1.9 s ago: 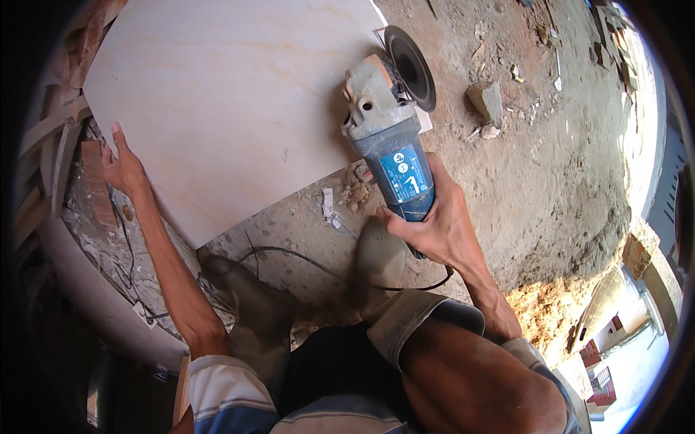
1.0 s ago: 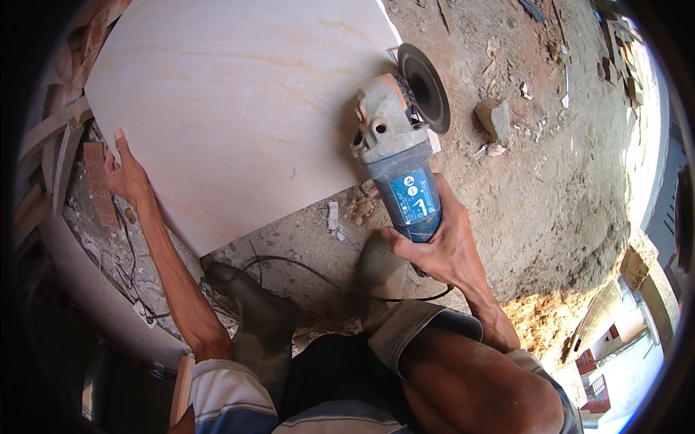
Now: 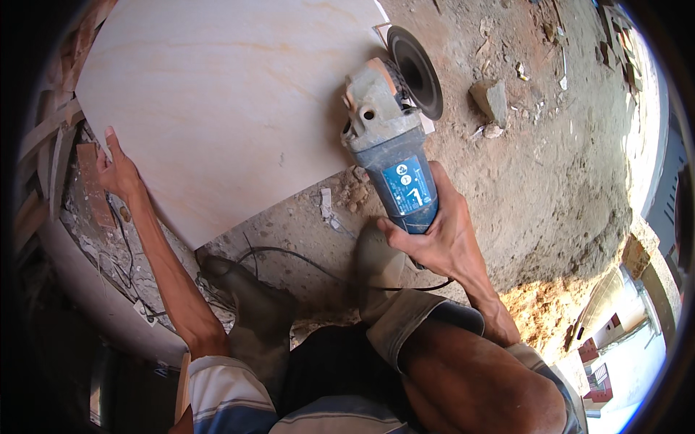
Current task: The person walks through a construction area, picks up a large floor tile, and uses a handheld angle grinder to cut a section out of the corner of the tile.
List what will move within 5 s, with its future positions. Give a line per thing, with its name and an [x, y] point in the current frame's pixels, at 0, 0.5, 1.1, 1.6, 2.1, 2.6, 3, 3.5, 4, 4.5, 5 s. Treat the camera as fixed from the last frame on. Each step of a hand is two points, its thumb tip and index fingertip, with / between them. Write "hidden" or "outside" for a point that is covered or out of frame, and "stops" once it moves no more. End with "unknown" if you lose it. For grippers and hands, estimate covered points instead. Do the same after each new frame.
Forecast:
right hand: [385, 228]/[405, 180] [387, 231]/[405, 181] [388, 235]/[406, 186] [388, 237]/[407, 189] [390, 241]/[408, 194] [389, 244]/[409, 196] [390, 242]/[409, 196] [387, 232]/[406, 187] [388, 228]/[407, 182] stops

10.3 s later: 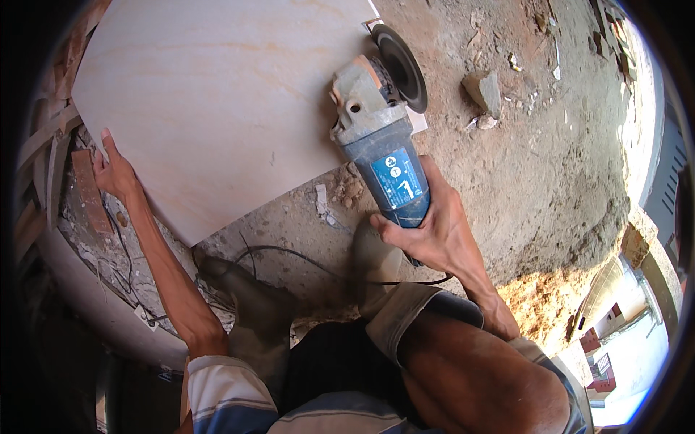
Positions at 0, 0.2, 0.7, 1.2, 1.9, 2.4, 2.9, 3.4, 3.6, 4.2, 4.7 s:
blue angle grinder: [380, 143] [380, 142] [379, 143] [379, 144] [379, 145] [380, 161] [509, 114] [585, 133] [571, 135] outside outside
large cream floor tile with brown back: [226, 93] [226, 94] [226, 93] [225, 93] [226, 90] [227, 83] [229, 72] [233, 69] [229, 79] [227, 113] [239, 101]
left hand: [110, 130]/[107, 147] [110, 129]/[105, 150] [109, 129]/[106, 147] [108, 130]/[108, 147] [108, 131]/[110, 139] [109, 129]/[112, 140] [138, 170]/[143, 195] [217, 188]/[220, 202] [243, 194]/[238, 200] [283, 222]/[295, 218] [289, 235]/[298, 235]
right hand: [377, 224]/[398, 175] [377, 224]/[398, 178] [381, 225]/[398, 173] [382, 226]/[398, 172] [382, 225]/[399, 175] [381, 250]/[401, 193] [457, 209]/[481, 141] [529, 189]/[540, 149] [501, 215]/[525, 145] [270, 101]/[338, 11] [236, 1]/outside

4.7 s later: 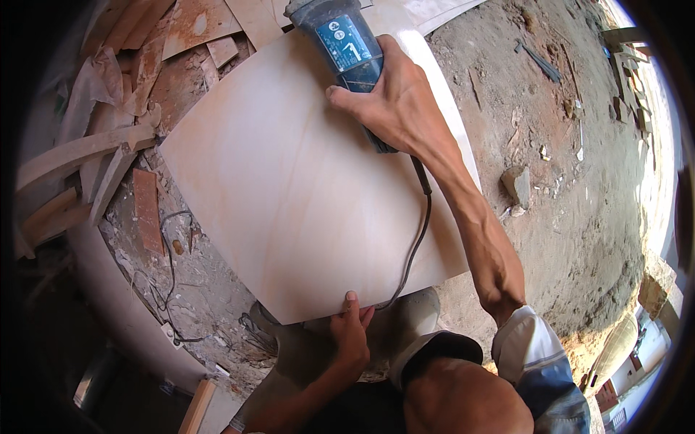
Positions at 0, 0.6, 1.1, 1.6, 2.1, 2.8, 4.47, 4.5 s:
blue angle grinder: [339, 35] [353, 30] [347, 29] [350, 25] [351, 26] [348, 30] [353, 26] [354, 26]
right hand: [343, 98]/[374, 53] [343, 90]/[383, 55] [347, 85]/[381, 52] [347, 81]/[380, 54] [346, 79]/[381, 56] [344, 81]/[377, 57] [350, 80]/[384, 55] [350, 80]/[384, 54]

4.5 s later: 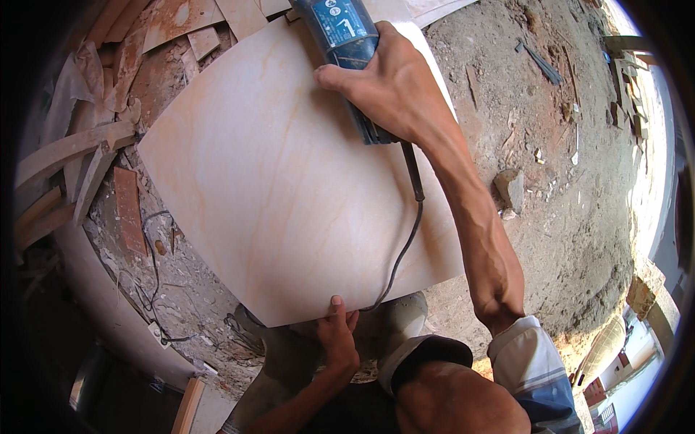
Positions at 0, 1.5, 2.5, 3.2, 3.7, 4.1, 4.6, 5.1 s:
right hand: [330, 79]/[369, 50] [319, 76]/[366, 48] [315, 73]/[361, 57] [313, 78]/[359, 63] stops

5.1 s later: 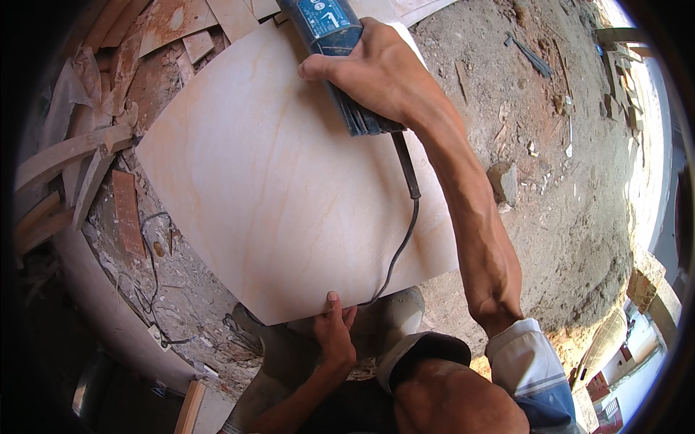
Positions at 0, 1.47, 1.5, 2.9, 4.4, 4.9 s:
blue angle grinder: [324, 16] [315, 9] [311, 8] [654, 282] [645, 294] [648, 248]
large cream floor tile with brown back: [295, 159] [296, 158] [296, 159] [315, 161] [138, 358] [120, 334]
left hand: [328, 296]/[334, 294] [330, 294]/[333, 293] [329, 295]/[333, 293] [476, 163]/[460, 146] unknown
right hand: [305, 80]/[350, 58] [303, 53]/[349, 25] [301, 43]/[347, 15] [626, 317]/[622, 279] [619, 319]/[606, 285] [610, 294]/[597, 259]

